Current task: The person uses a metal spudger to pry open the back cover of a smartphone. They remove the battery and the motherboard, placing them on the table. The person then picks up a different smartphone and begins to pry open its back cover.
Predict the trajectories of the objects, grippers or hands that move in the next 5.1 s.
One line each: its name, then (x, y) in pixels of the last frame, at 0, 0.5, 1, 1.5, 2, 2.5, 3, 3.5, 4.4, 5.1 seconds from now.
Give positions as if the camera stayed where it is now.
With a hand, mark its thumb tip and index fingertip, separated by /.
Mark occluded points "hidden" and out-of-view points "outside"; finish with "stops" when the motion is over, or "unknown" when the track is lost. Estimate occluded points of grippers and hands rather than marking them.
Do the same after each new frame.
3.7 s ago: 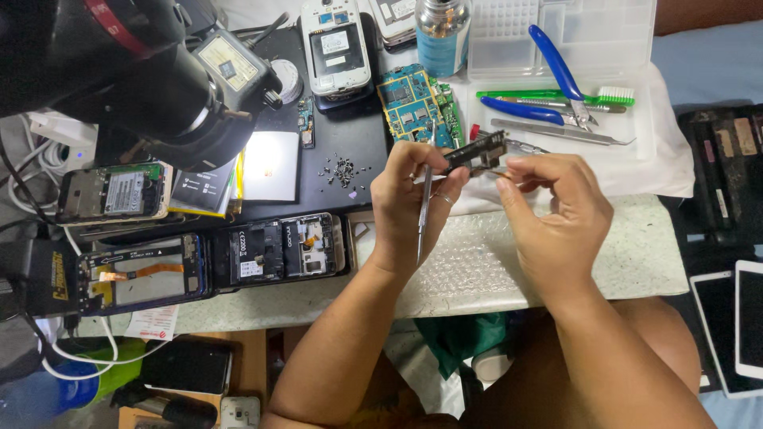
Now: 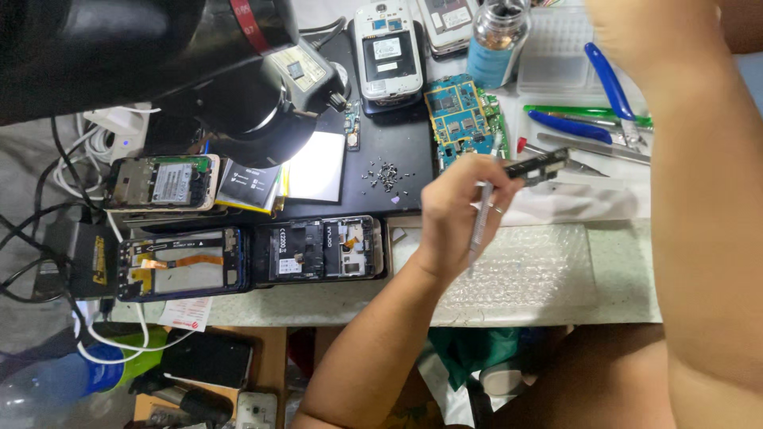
small phone motherboard with metal shields: (536, 166) (537, 175) (537, 180) (539, 185) (542, 184) (562, 177) (561, 180) (563, 182) (520, 134) (457, 131)
metal spudger: (482, 214) (466, 205) (463, 201) (467, 205) (455, 199) (494, 230) (488, 214) (498, 219) (502, 264) (534, 236)
left hand: (517, 184)/(503, 181) (517, 191)/(492, 173) (511, 188)/(493, 173) (514, 193)/(495, 178) (499, 185)/(486, 171) (519, 196)/(514, 195) (531, 206)/(515, 181) (534, 204)/(521, 187) (557, 232)/(527, 234) (538, 230)/(548, 203)

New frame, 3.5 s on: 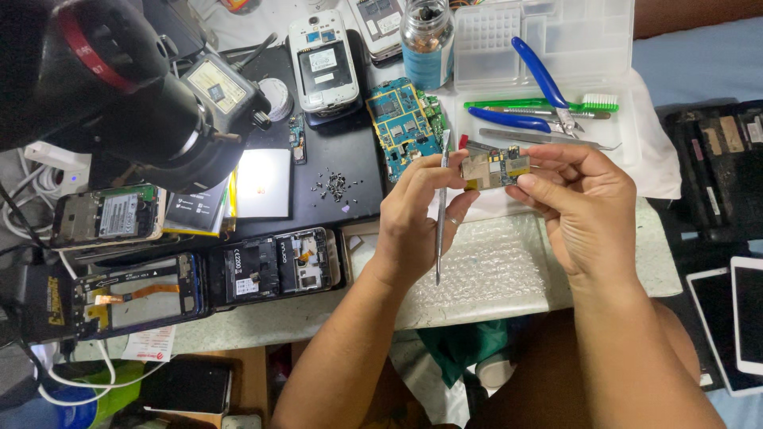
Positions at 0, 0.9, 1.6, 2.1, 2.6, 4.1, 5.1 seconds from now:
small phone motherboard with metal shields: (494, 168) (451, 126) (390, 131) (411, 132) (417, 129) (427, 113) (427, 113)
metal spudger: (441, 212) (445, 257) (477, 225) (484, 232) (490, 237) (485, 240) (485, 241)
left hand: (475, 193)/(456, 179) (492, 219)/(464, 225) (483, 217)/(487, 190) (396, 134)/(399, 122) (397, 129)/(405, 114) (231, 414)/(225, 371) outside/(160, 425)
right hand: (527, 176)/(537, 152) (479, 121)/(479, 102) (484, 260)/(480, 239) (465, 283)/(443, 277) (458, 277)/(440, 271) (474, 266)/(442, 265) (469, 267)/(442, 265)

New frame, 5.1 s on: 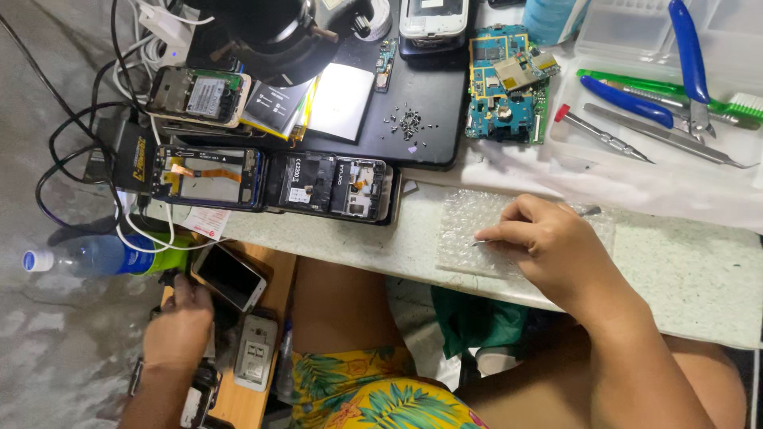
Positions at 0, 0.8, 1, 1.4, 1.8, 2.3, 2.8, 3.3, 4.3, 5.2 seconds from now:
metal spudger: (539, 226) (675, 213) (704, 207) (720, 196) (722, 216) (719, 215) (699, 246) (692, 239) (731, 208) (715, 226)
black phone back cover: hidden (532, 205) (573, 184) (584, 181) (588, 182) (582, 184) (589, 191) (615, 142) (612, 147) (630, 149)
left hand: (195, 311)/(193, 292) (458, 202)/(456, 175) (496, 195)/(486, 145) (514, 235)/(500, 134) (507, 234)/(494, 130) (504, 235)/(485, 127) (497, 231)/(478, 136) (512, 93)/(521, 92) (510, 103)/(537, 105) (524, 112)/(534, 112)
right hand: (511, 248)/(482, 237) (627, 176)/(624, 168) (672, 159)/(673, 168) (684, 154)/(684, 165) (695, 159)/(696, 168) (692, 162)/(695, 170) (707, 176)/(693, 180) outside/(682, 190) (719, 154)/(715, 163) (740, 156)/(747, 153)

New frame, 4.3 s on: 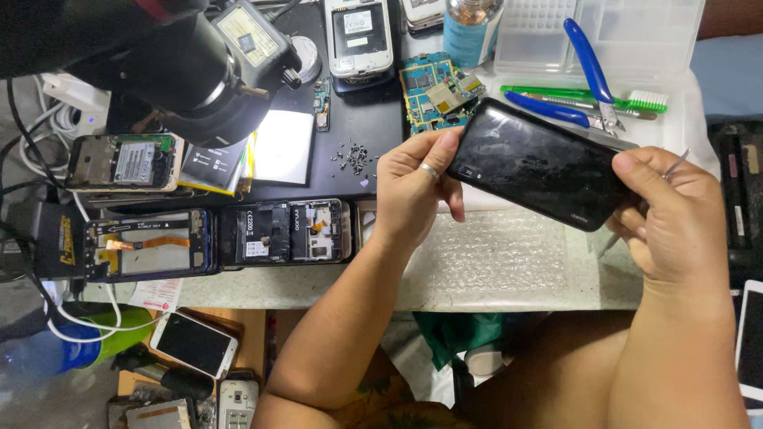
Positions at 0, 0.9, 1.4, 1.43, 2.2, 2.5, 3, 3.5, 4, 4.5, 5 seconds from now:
metal spudger: (643, 204) (636, 224) (648, 231) (648, 231) (630, 238) (623, 241) (630, 252) (578, 273) (594, 267) (582, 269) (592, 244)
black phone back cover: (540, 164) (556, 167) (556, 173) (556, 173) (564, 183) (527, 174) (521, 161) (507, 194) (522, 195) (518, 192) (510, 233)
left hand: (447, 138)/(470, 135) (461, 145)/(469, 142) (463, 146)/(471, 148) (463, 145)/(470, 147) (460, 142)/(460, 138) (481, 161)/(477, 157) (471, 155)/(479, 142) (499, 181)/(513, 161) (504, 185)/(519, 167) (503, 183)/(520, 159) (502, 239)/(516, 227)
right hand: (624, 160)/(623, 167) (641, 163)/(645, 160) (642, 172)/(644, 168) (642, 174)/(645, 170) (598, 220)/(614, 202) (518, 235)/(520, 216) (558, 212)/(581, 189) (501, 244)/(524, 220) (522, 237)/(543, 217) (514, 235)/(536, 219) (567, 223)/(572, 193)

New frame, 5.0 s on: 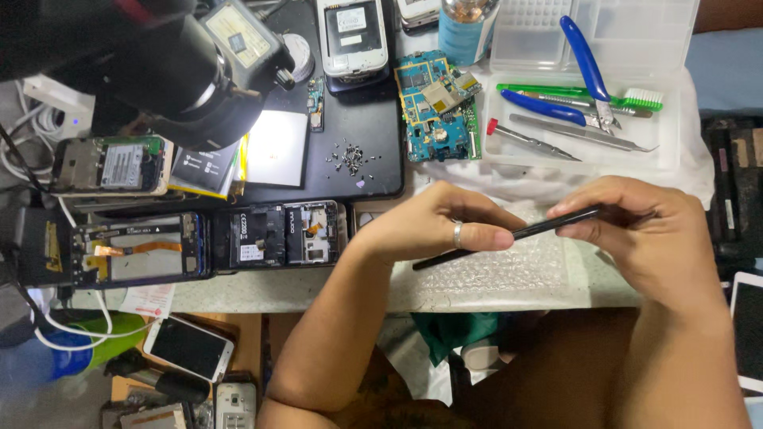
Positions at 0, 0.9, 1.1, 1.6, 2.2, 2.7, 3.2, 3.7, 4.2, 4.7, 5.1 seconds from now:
metal spudger: (591, 248) (605, 210) (609, 218) (620, 220) (633, 223) (623, 223) (621, 224) (619, 230) (623, 224) (619, 224) (596, 217)
black phone back cover: (509, 236) (489, 216) (488, 219) (491, 214) (507, 217) (495, 208) (490, 207) (497, 208) (507, 187) (487, 208) (477, 213)
left hand: (502, 243)/(514, 230) (416, 234)/(425, 214) (411, 236)/(423, 213) (424, 231)/(425, 215) (450, 257)/(415, 208) (417, 224)/(424, 205) (418, 223)/(421, 202) (418, 226)/(423, 202) (467, 282)/(444, 271) (467, 270)/(446, 253) (469, 272)/(451, 253)
right hand: (565, 227)/(571, 197) (556, 230)/(539, 209) (561, 238)/(542, 215) (543, 226)/(539, 208) (581, 217)/(581, 171) (563, 222)/(551, 188) (561, 217)/(551, 198) (570, 216)/(557, 200) (575, 197)/(572, 186) (557, 216)/(550, 202) (547, 228)/(532, 210)

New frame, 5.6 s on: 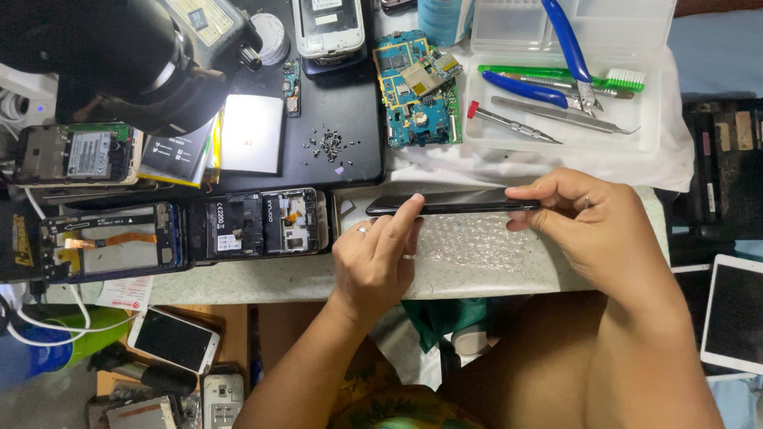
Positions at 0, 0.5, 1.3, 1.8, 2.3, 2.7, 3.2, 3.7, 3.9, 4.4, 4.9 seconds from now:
metal spudger: (582, 207) (583, 215) (574, 200) (569, 191) (581, 218) (580, 219) (579, 219) (579, 217) (582, 214) (570, 208) (561, 206)
black phone back cover: (454, 204) (452, 207) (451, 210) (450, 225) (452, 228) (452, 229) (451, 228) (450, 227) (451, 225) (431, 218) (433, 213)
left hand: (411, 221)/(414, 191) (411, 218)/(414, 200) (409, 222)/(414, 202) (405, 234)/(412, 212) (412, 244)/(420, 218) (415, 243)/(420, 219) (414, 243)/(420, 219) (410, 242)/(420, 215) (412, 237)/(419, 210) (547, 218)/(564, 193) (562, 199)/(551, 193)
right hand: (532, 216)/(514, 198) (528, 224)/(512, 206) (507, 245)/(509, 175) (522, 212)/(518, 178) (532, 251)/(527, 227) (531, 253)/(528, 230) (532, 252)/(527, 229) (529, 250)/(526, 227) (525, 241)/(527, 222) (533, 219)/(527, 198) (536, 210)/(526, 200)

